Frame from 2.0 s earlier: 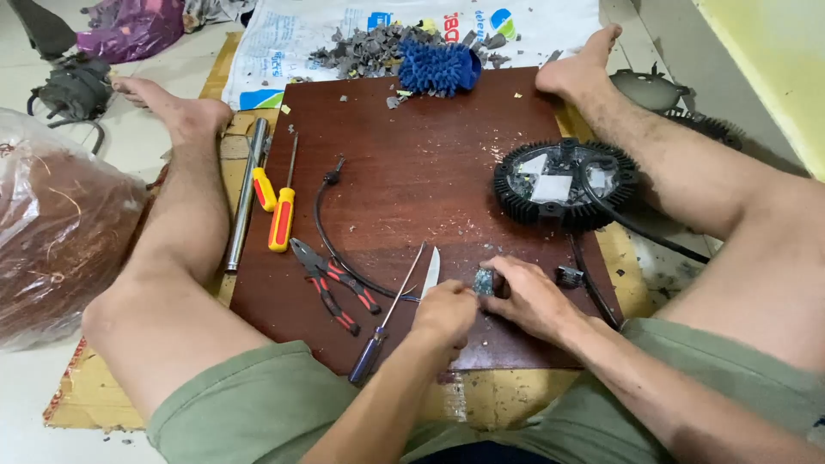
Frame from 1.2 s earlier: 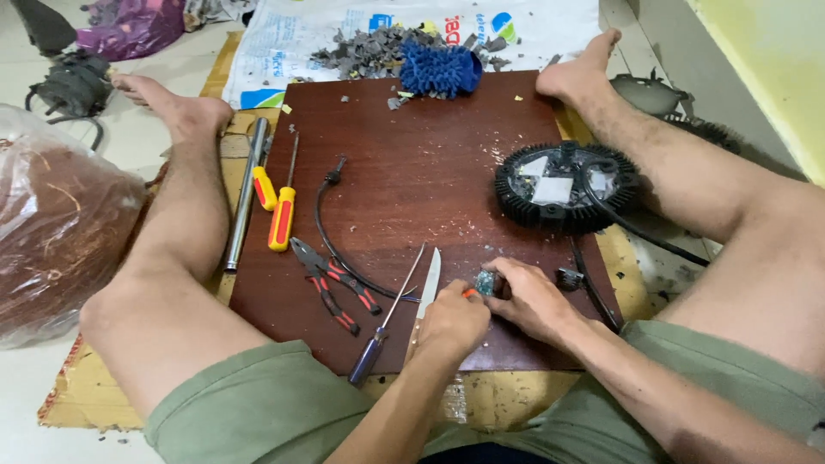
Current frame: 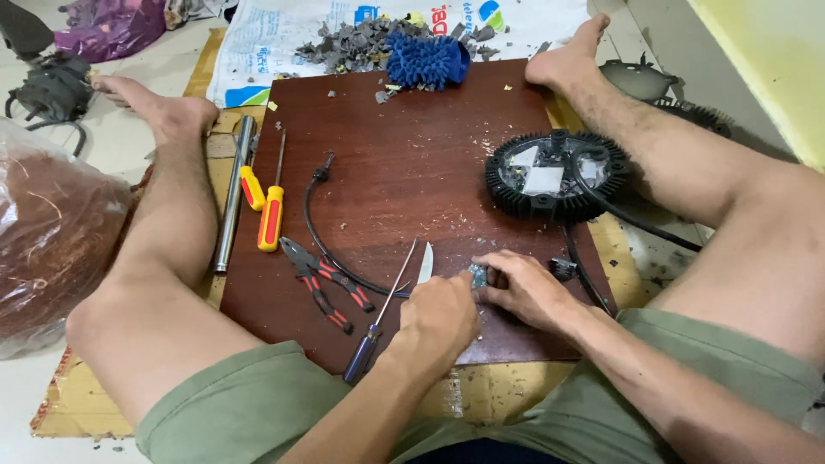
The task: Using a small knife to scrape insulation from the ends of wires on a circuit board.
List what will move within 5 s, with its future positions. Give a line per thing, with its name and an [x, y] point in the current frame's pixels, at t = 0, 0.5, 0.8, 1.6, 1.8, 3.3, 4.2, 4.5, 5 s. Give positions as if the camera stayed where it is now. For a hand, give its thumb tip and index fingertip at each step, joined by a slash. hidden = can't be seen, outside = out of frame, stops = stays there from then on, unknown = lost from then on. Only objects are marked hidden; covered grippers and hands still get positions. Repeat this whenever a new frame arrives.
small green circuit board: [478, 275] [479, 268] [477, 269] [474, 268] [473, 266] [497, 253] [483, 261] stops
left hand: [463, 288]/[466, 291] [455, 288]/[454, 287] [464, 298]/[465, 287] [464, 269]/[462, 297] [472, 272]/[465, 289] [482, 242]/[473, 260] [460, 288]/[461, 287] [460, 291]/[464, 283] [466, 269]/[462, 293]
right hand: [477, 295]/[471, 264] [488, 292]/[485, 247] [487, 286]/[489, 267] [493, 283]/[488, 265] [490, 284]/[489, 267] [494, 268]/[495, 251] [479, 279]/[484, 251] [479, 276]/[479, 247] [477, 279]/[475, 244]

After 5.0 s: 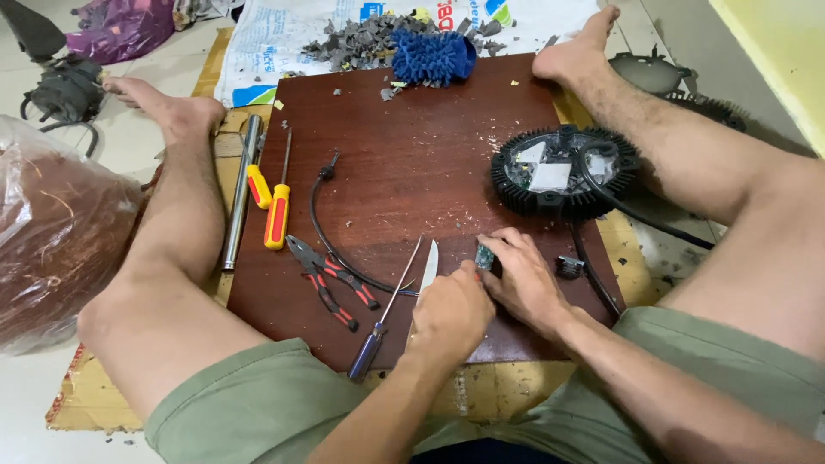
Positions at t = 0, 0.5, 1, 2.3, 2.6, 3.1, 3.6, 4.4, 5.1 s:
small orange and blue screwdriver: [465, 277] [464, 273] hidden [468, 268] [468, 271] [468, 278] [469, 265] stops
left hand: [470, 267]/[467, 292] [472, 287]/[471, 284] [467, 273]/[468, 269] [463, 286]/[473, 265] [479, 266]/[472, 267] [461, 285]/[460, 283] [471, 265]/[475, 261] [476, 261]/[482, 266] [469, 275]/[478, 256]

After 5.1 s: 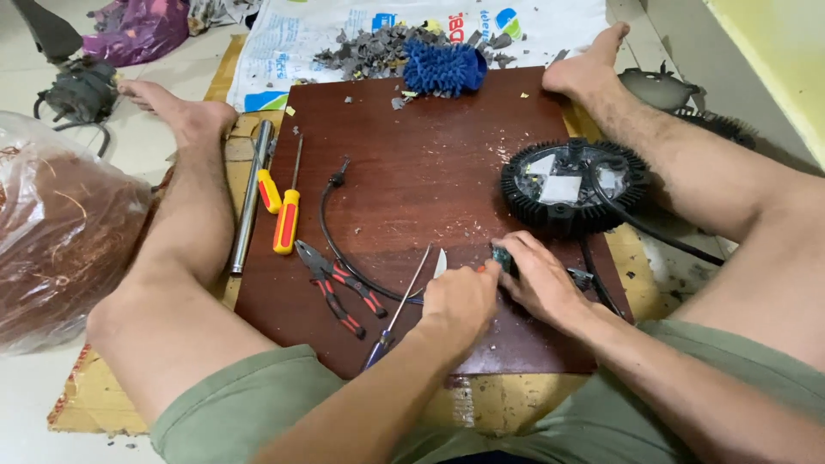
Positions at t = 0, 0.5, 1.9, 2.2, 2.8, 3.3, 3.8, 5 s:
small green circuit board: [503, 259] [500, 263] [498, 265] [494, 271] [487, 265] [474, 275] [481, 273] [475, 285]
small orange and blue screwdriver: [481, 269] [477, 284] [488, 284] [464, 279] [414, 270] [370, 261] [397, 253] [397, 253]
wooden-handled knife: [441, 264] [441, 264] [441, 264] [441, 264] [441, 264] [441, 264] [453, 278] [403, 335]
left hand: [479, 285]/[488, 266] [480, 291]/[483, 281] [477, 301]/[479, 296] [487, 284]/[484, 276] [468, 290]/[468, 287] [393, 289]/[383, 256] [432, 301]/[432, 297] [442, 283]/[443, 294]
right hand: [501, 279]/[496, 248] [494, 281]/[493, 249] [489, 286]/[492, 251] [492, 296]/[490, 259] [489, 285]/[495, 255] [488, 287]/[487, 269] [492, 292]/[493, 272] [481, 296]/[483, 280]

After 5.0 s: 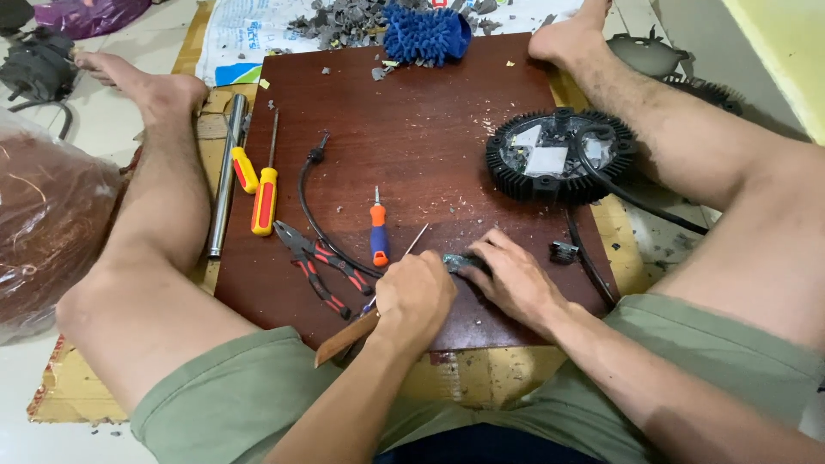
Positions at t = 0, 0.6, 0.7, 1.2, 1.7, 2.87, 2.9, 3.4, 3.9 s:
wooden-handled knife: [375, 318] [365, 310] [365, 312] [342, 350] [367, 331] [363, 354] [362, 355] [436, 266] [368, 347]
right hand: [465, 274]/[466, 257] [454, 274]/[467, 242] [453, 280]/[467, 251] [465, 275]/[455, 244] stops

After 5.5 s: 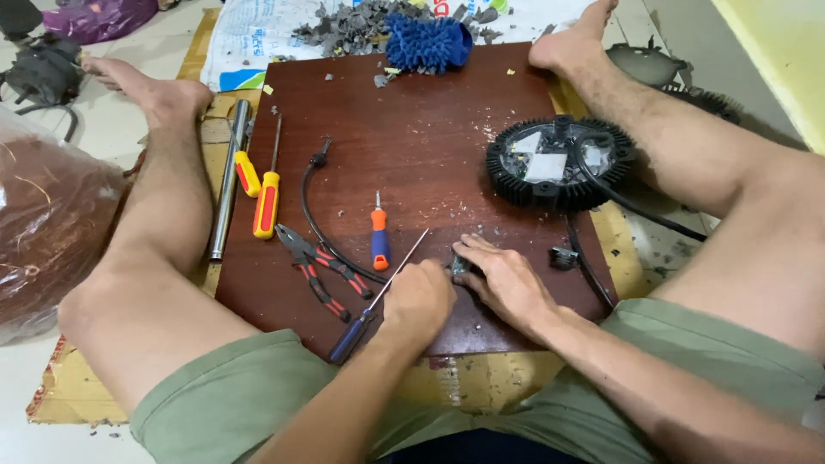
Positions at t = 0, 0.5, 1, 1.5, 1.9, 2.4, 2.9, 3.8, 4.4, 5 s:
wooden-handled knife: [447, 271] [367, 274] [376, 264] [375, 248] [375, 254] [372, 270] [376, 294] [341, 360] [372, 316] [367, 320]
left hand: [445, 267]/[431, 279] [430, 271]/[432, 278] [439, 267]/[441, 275] [439, 264]/[440, 272] [439, 264]/[438, 277] [433, 263]/[433, 279] [437, 266]/[441, 283] [431, 274]/[427, 281] [431, 271]/[425, 279] [424, 272]/[419, 282]
right hand: [457, 281]/[453, 251] [470, 282]/[464, 242] [473, 281]/[467, 248] [473, 280]/[466, 253] [474, 279]/[467, 254] [473, 280]/[468, 253] [470, 283]/[471, 255] [468, 282]/[468, 253] [464, 279]/[469, 253] [468, 282]/[468, 262]

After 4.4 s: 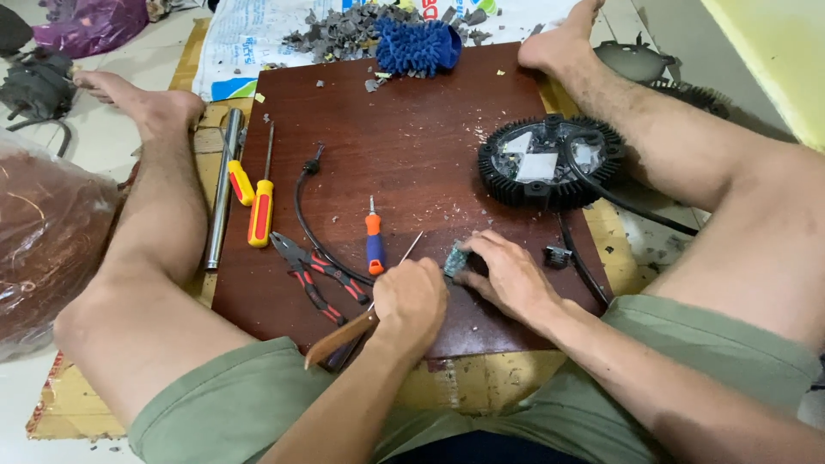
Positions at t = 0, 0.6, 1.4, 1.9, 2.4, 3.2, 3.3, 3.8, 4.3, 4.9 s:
small green circuit board: [456, 260] [452, 270] [455, 268] [456, 269] [455, 270] [463, 273] stops
wooden-handled knife: [367, 320] [363, 324] [357, 339] [445, 280] [353, 360] [349, 370] [455, 283] [353, 364] [374, 308] [371, 321]
left hand: [425, 273]/[420, 281] [419, 274]/[414, 284] [429, 278]/[418, 288] [436, 283]/[420, 293] [429, 274]/[416, 285] [443, 285]/[427, 299] [448, 287]/[433, 302] [444, 274]/[429, 283] [431, 262]/[427, 269] [435, 287]/[435, 300]
right hand: [459, 280]/[463, 254] [463, 283]/[462, 263] [460, 288]/[478, 285] [458, 285]/[475, 280] [455, 295]/[468, 287] [474, 274]/[477, 281] stops

